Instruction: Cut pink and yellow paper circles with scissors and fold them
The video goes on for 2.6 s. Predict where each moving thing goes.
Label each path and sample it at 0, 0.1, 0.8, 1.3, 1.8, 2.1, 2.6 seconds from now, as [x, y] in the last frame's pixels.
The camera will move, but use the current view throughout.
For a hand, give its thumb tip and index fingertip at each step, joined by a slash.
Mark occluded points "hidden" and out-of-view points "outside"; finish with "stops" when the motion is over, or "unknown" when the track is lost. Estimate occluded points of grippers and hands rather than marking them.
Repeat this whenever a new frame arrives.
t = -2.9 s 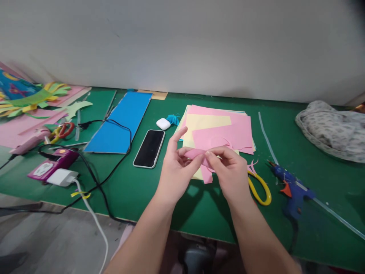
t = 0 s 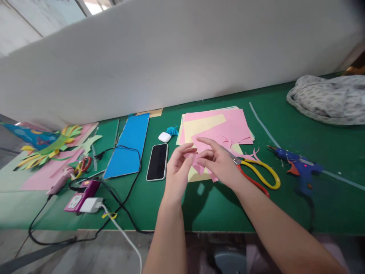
pink paper circle: [197, 161] [199, 162] [196, 149] [197, 152] [190, 152] [193, 152] [196, 151]
left hand: [193, 152]/[193, 146] [197, 154]/[196, 149] [192, 150]/[183, 144] [198, 153]/[197, 157] [192, 150]/[189, 151] [192, 150]/[191, 152] [200, 154]/[197, 148]
right hand: [197, 160]/[195, 140] [198, 158]/[196, 138] [201, 152]/[204, 152] [200, 152]/[202, 152] [209, 155]/[192, 150] [199, 158]/[193, 159] [199, 154]/[202, 155]

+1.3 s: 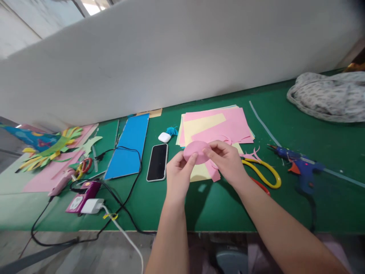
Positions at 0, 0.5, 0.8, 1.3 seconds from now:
left hand: [198, 153]/[197, 156] [192, 150]/[189, 151] [192, 150]/[191, 152] [200, 154]/[196, 148]
right hand: [200, 151]/[202, 152] [209, 155]/[192, 150] [199, 158]/[193, 159] [198, 153]/[202, 155]

